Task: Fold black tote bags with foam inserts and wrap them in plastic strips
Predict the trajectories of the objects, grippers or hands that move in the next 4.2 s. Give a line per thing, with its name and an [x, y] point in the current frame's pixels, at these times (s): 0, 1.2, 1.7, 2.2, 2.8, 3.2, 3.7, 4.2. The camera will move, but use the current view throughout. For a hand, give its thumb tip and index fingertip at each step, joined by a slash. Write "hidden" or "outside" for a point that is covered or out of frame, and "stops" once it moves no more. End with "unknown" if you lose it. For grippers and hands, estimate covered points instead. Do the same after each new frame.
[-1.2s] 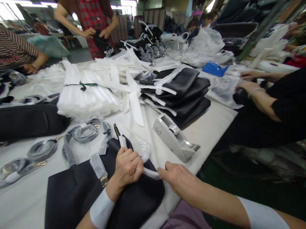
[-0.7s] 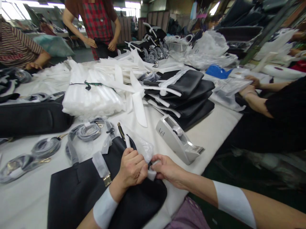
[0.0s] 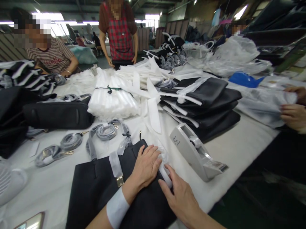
black tote bag with gold clasp: [120, 190] [119, 187] [119, 187] [119, 187] [116, 180] [120, 171] [120, 175] [122, 172]
white foam insert: [164, 173] [157, 157] stops
white foam insert: [154, 114] [154, 115] [114, 110] [64, 153] outside [25, 228] [67, 208] outside
left hand: [160, 158]/[163, 154] [168, 195]/[163, 173] [167, 199]/[161, 174] outside/[107, 206] outside outside [72, 216]/[73, 220] [70, 215]/[67, 224]
right hand: [162, 179]/[164, 165] [159, 123]/[164, 117] [126, 125]/[131, 117] [72, 164]/[80, 152] [48, 225]/[48, 225] [65, 211]/[64, 219] [61, 214]/[69, 221] [58, 205]/[65, 204]

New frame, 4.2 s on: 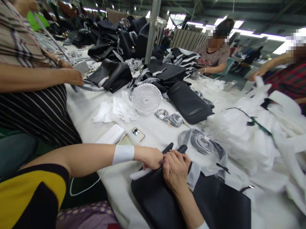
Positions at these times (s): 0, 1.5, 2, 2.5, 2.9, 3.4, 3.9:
black tote bag with gold clasp: [194, 196] [186, 163] [191, 197] [195, 201] [196, 214] [185, 209] [181, 209]
white foam insert: [146, 171] hidden [150, 163] [156, 160] [159, 153] stops
left hand: [157, 166]/[154, 168] [157, 172]/[155, 168] [153, 170]/[151, 163] [163, 198]/[172, 173] [160, 194]/[167, 173] [160, 193]/[166, 174] [176, 213]/[192, 203]
right hand: [166, 158]/[162, 158] [168, 158]/[164, 158] [161, 158]/[155, 156] [162, 157]/[159, 145] [175, 159]/[170, 146] [174, 206]/[180, 190] outside/[204, 226]

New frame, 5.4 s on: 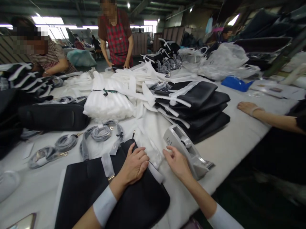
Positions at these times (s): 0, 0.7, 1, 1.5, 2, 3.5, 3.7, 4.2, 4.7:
translucent plastic strip: [154, 151] [163, 143] [156, 152] [152, 145] [168, 140] [129, 184] [131, 181] [134, 178] [128, 184]
left hand: [146, 162]/[149, 163] [146, 161]/[150, 161] [146, 162]/[150, 160] [146, 161]/[150, 161] [147, 162]/[151, 160] [136, 147]/[142, 143] [131, 146]/[138, 144] [92, 152]/[97, 160] [89, 203]/[88, 187]
right hand: [164, 151]/[166, 149] [158, 157]/[159, 152] [150, 154]/[158, 155] [160, 156]/[161, 147] [160, 152]/[161, 148] [104, 195]/[114, 203] [103, 194]/[113, 202] [102, 192]/[116, 197] [102, 209]/[100, 202]

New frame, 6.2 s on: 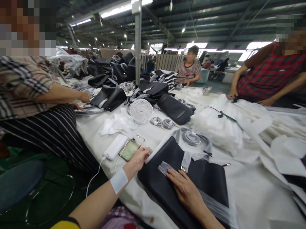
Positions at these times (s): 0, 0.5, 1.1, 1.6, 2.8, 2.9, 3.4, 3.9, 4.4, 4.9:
translucent plastic strip: [191, 190] [192, 192] [180, 190] [183, 181] [191, 190] [191, 191] [192, 192] [191, 191] [186, 186] [182, 183]
left hand: [152, 147]/[149, 149] [151, 145]/[153, 144] [174, 169]/[180, 157] [178, 176]/[181, 163] [184, 190]/[188, 170] [185, 190]/[188, 170] [188, 195]/[192, 175] [189, 197]/[190, 173] [190, 209]/[203, 200] outside/[216, 209]
right hand: [176, 182]/[165, 174] [176, 182]/[166, 173] [174, 186]/[165, 175] [184, 183]/[177, 174] [205, 201]/[202, 201] [213, 204]/[205, 200] [211, 196]/[212, 203] [216, 207]/[212, 206] [218, 209]/[215, 203] [220, 209]/[219, 202]

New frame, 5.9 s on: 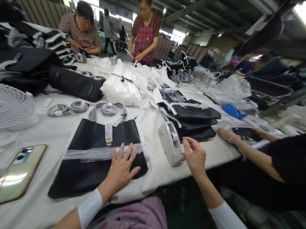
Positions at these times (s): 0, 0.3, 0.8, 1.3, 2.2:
small piece of clear tape: hidden [180, 149] [193, 161] [187, 171] [137, 146]
right hand: [179, 142]/[176, 140] [180, 145]/[178, 150] [194, 161]/[192, 164] [186, 169]/[184, 174] [136, 145]/[141, 149]

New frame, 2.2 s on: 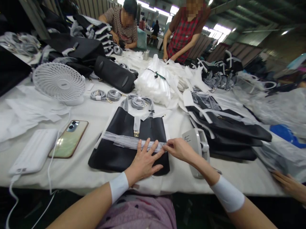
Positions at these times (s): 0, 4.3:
left hand: [162, 165]/[166, 149] [130, 90]/[129, 92]

